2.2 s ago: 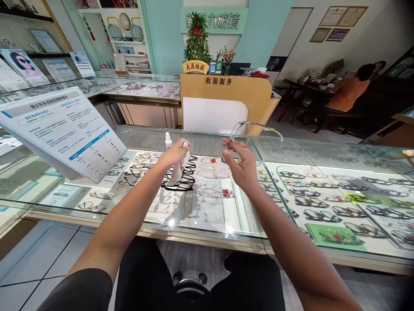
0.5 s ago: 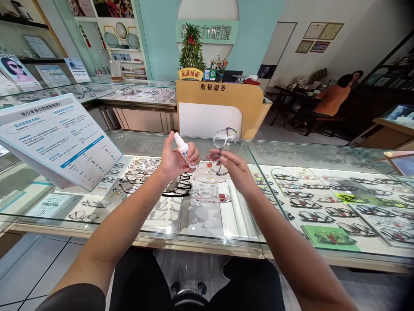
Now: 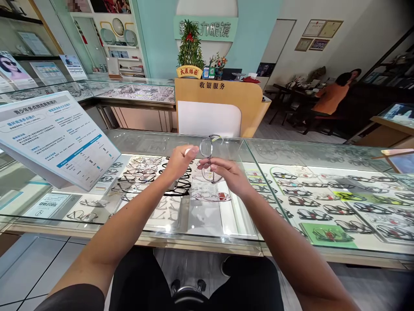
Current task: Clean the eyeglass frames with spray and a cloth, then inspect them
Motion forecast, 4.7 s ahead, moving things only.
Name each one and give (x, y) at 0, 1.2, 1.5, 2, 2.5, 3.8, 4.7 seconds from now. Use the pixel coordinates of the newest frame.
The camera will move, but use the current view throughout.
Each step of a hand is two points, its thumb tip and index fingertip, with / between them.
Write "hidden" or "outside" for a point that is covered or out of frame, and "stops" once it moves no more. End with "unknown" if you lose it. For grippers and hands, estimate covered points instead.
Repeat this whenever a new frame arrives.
clear gray-framed eyeglasses: (210, 159) (215, 152) (215, 153) (214, 153) (216, 153) (220, 148) (220, 149)
small white spray bottle: (188, 153) (167, 135) (163, 139) (165, 145) hidden (167, 147) (167, 147)
beige cleaning cloth: (175, 172) (175, 172) (175, 172) (175, 172) (175, 172) (199, 172) (207, 171)
left hand: (198, 145)/(189, 161) (171, 138)/(170, 140) (164, 145)/(164, 140) (165, 151)/(163, 146) (175, 146)/(173, 145) (212, 153)/(210, 160) (219, 162)/(213, 169)
right hand: (208, 164)/(199, 165) (214, 157)/(204, 153) (213, 156)/(204, 153) (213, 156)/(205, 153) (214, 155)/(206, 152) (219, 153)/(210, 149) (220, 154)/(209, 150)

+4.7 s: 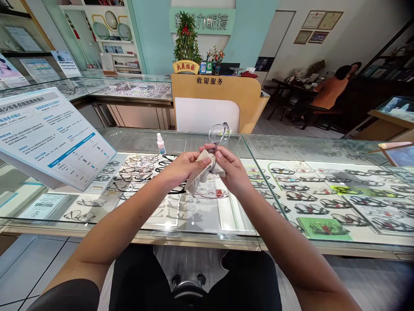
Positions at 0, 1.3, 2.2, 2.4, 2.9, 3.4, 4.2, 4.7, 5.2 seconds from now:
clear gray-framed eyeglasses: (215, 145) (218, 146) (219, 147) (217, 148) (218, 148) (220, 147) (215, 154) (204, 163) (206, 161)
beige cleaning cloth: (202, 168) (210, 170) (210, 171) (210, 173) (209, 169) (212, 169) (198, 167) (191, 167) (196, 162)
left hand: (214, 159)/(209, 166) (221, 166)/(218, 160) (221, 164)/(217, 154) (214, 156)/(212, 157) (221, 162)/(217, 155) (219, 160)/(220, 155) (196, 139)/(196, 156) (199, 145)/(199, 160) (203, 154)/(199, 152)
right hand: (215, 151)/(204, 147) (217, 149)/(202, 148) (217, 151)/(204, 148) (216, 153)/(199, 152) (216, 153)/(202, 150) (221, 150)/(208, 150) (220, 153)/(206, 158) (205, 163)/(196, 174) (206, 161)/(199, 171)

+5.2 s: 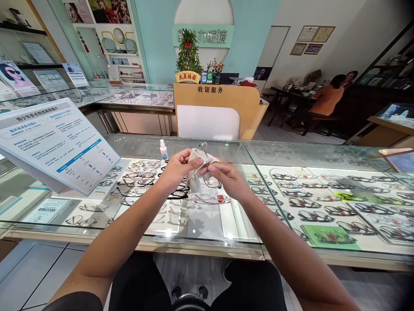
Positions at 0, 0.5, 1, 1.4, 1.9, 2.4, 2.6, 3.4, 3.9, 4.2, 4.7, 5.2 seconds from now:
clear gray-framed eyeglasses: (208, 167) (208, 166) (206, 169) (208, 166) (208, 166) (208, 169) (209, 167) (208, 167) (213, 158) (220, 157) (214, 165) (215, 77)
beige cleaning cloth: (198, 168) (200, 165) (195, 170) (201, 165) (199, 165) (196, 168) (198, 169) (199, 163) (187, 160) (180, 156) (187, 160) (157, 98)
left hand: (205, 160)/(200, 157) (210, 167)/(201, 165) (202, 153)/(199, 163) (207, 167)/(203, 158) (210, 165)/(201, 167) (201, 153)/(202, 162) (202, 160)/(203, 160) (209, 168)/(205, 158) (178, 139)/(186, 144) (202, 159)/(192, 141) (210, 170)/(204, 148) (204, 103)/(170, 58)
right hand: (208, 166)/(201, 176) (209, 167)/(201, 179) (205, 170)/(197, 181) (210, 167)/(201, 179) (208, 167)/(200, 179) (208, 168)/(201, 182) (211, 167)/(203, 179) (209, 166)/(201, 180) (219, 159)/(206, 168) (224, 154)/(214, 168) (216, 162)/(212, 180) (227, 114)/(254, 69)

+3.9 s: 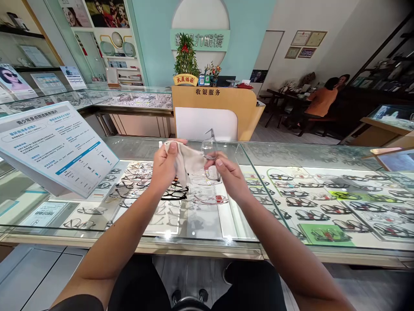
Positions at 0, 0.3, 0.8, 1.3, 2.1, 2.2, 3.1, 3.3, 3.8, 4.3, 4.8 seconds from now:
clear gray-framed eyeglasses: (211, 159) (217, 158) (212, 165) (211, 83) (211, 90) stops
beige cleaning cloth: (186, 162) (179, 157) (185, 162) (156, 103) (162, 111) (163, 111) (166, 112) (166, 112) (166, 109) stops
left hand: (177, 141)/(185, 146) (200, 161)/(190, 143) (207, 171)/(202, 149) (200, 107)/(169, 66) (199, 106)/(182, 75) (198, 106)/(184, 74) (199, 106)/(184, 86) (200, 104)/(184, 87) (200, 107)/(185, 88) (201, 107)/(184, 87) (202, 106)/(183, 90)
right hand: (217, 160)/(204, 169) (221, 155)/(212, 169) (213, 163)/(210, 180) (222, 118)/(246, 77) (225, 109)/(242, 86) (226, 109)/(243, 88) (231, 109)/(243, 87) (232, 109)/(242, 84) (233, 108)/(239, 85) (232, 110)/(234, 89) (231, 109)/(232, 90)

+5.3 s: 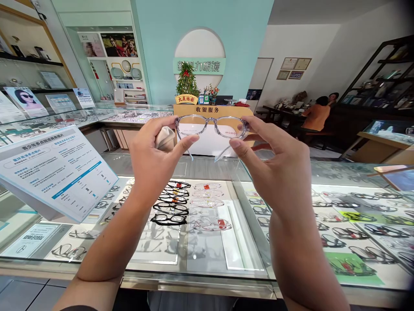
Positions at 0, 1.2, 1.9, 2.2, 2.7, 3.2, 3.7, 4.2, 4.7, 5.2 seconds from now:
beige cleaning cloth: (166, 138) (166, 141) (165, 141) (166, 139) (169, 140) (167, 142) (167, 144) (168, 147) (167, 146) (170, 145)
left hand: (197, 136)/(182, 120) (201, 139)/(183, 121) (199, 137)/(184, 118) (199, 136)/(182, 114) (198, 138)/(175, 107) (197, 137)/(169, 106) (198, 140)/(166, 109) (204, 143)/(170, 112) (203, 143)/(173, 115) (200, 137)/(176, 114)
right hand: (233, 140)/(234, 117) (232, 140)/(229, 118) (235, 140)/(232, 117) (233, 140)/(235, 112) (231, 138)/(236, 112) (226, 142)/(232, 117) (226, 140)/(236, 113) (244, 121)/(239, 128) (241, 123)/(236, 135) (246, 122)/(242, 133)

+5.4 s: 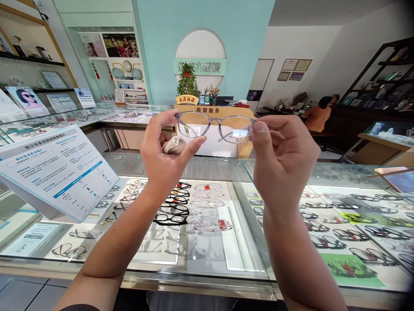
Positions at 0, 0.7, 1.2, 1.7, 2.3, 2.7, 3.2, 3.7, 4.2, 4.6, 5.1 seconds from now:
clear gray-framed eyeglasses: (214, 124) (209, 127) (211, 127) (212, 126) (214, 127) (213, 128) (215, 136) (217, 147) (224, 130) (212, 131) (225, 168)
beige cleaning cloth: (173, 145) (171, 146) (172, 145) (174, 145) (172, 145) (166, 146) (173, 147) (180, 149) (183, 148) (184, 147) (200, 173)
left hand: (203, 137)/(181, 112) (197, 139)/(172, 108) (200, 141)/(176, 111) (204, 142)/(177, 111) (209, 147)/(178, 116) (206, 151)/(171, 118) (212, 152)/(181, 117) (215, 165)/(196, 119) (216, 142)/(203, 148) (221, 144)/(208, 142) (217, 176)/(212, 177)
right hand: (255, 123)/(252, 129) (254, 129)/(254, 122) (254, 126)/(249, 117) (253, 124)/(249, 118) (256, 124)/(245, 119) (255, 124)/(244, 121) (245, 131)/(239, 131) (222, 146)/(220, 152) (229, 135)/(224, 141) (215, 146)/(207, 144) (249, 152)/(248, 142)

